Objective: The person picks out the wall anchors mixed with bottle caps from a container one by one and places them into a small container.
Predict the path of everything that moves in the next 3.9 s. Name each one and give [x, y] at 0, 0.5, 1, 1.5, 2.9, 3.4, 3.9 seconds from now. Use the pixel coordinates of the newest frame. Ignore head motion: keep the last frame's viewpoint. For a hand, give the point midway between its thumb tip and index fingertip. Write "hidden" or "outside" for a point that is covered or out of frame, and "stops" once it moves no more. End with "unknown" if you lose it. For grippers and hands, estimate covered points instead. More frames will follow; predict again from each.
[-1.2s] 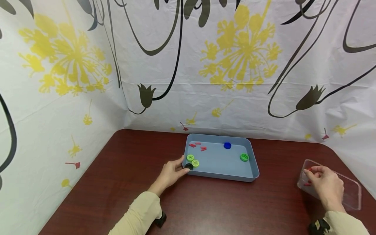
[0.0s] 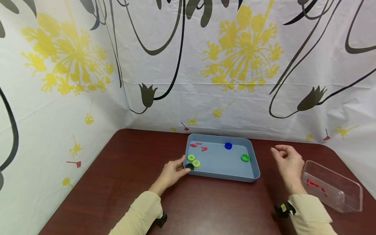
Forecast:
right hand: [278, 148] [239, 145] [219, 147] [212, 148] [207, 151] [207, 150] unknown

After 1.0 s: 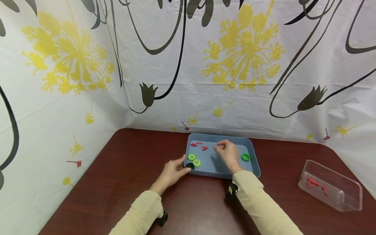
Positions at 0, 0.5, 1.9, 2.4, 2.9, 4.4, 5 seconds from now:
red wall anchor: [204, 149] [204, 149] [204, 149] [206, 149] hidden [210, 147] [221, 146]
right hand: [219, 146] [212, 148] [208, 150] [208, 150] unknown

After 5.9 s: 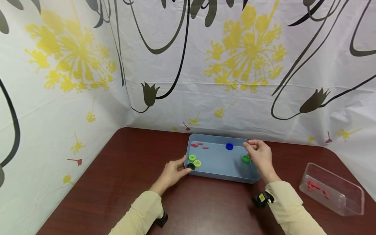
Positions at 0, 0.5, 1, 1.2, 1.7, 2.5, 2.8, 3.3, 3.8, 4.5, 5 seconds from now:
red wall anchor: [250, 142] [284, 149] [309, 160] [312, 164] [313, 170] [307, 180] stops
right hand: [249, 143] [284, 149] [311, 161] [315, 166] [316, 172] [315, 174] [318, 170] [285, 151] [243, 147] [217, 151] [212, 151]

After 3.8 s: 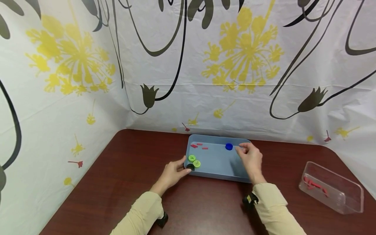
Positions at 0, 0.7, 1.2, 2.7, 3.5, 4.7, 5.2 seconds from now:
right hand: [242, 147] [216, 151] [211, 152] stops

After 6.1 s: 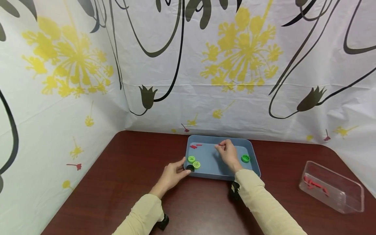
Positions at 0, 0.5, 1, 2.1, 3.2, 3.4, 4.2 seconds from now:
red wall anchor: [221, 146] [231, 145] [245, 146] [302, 154] [315, 170] [315, 171] [306, 177]
right hand: [221, 146] [232, 146] [245, 147] [305, 155] [317, 171] [317, 173] [317, 164]

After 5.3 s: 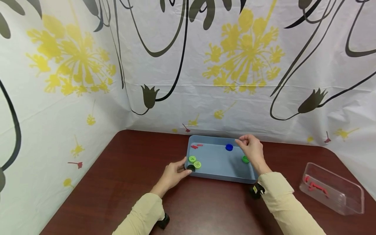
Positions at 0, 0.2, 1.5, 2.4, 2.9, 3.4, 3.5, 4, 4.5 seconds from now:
right hand: [241, 141] [235, 139] [209, 147] [203, 146] stops

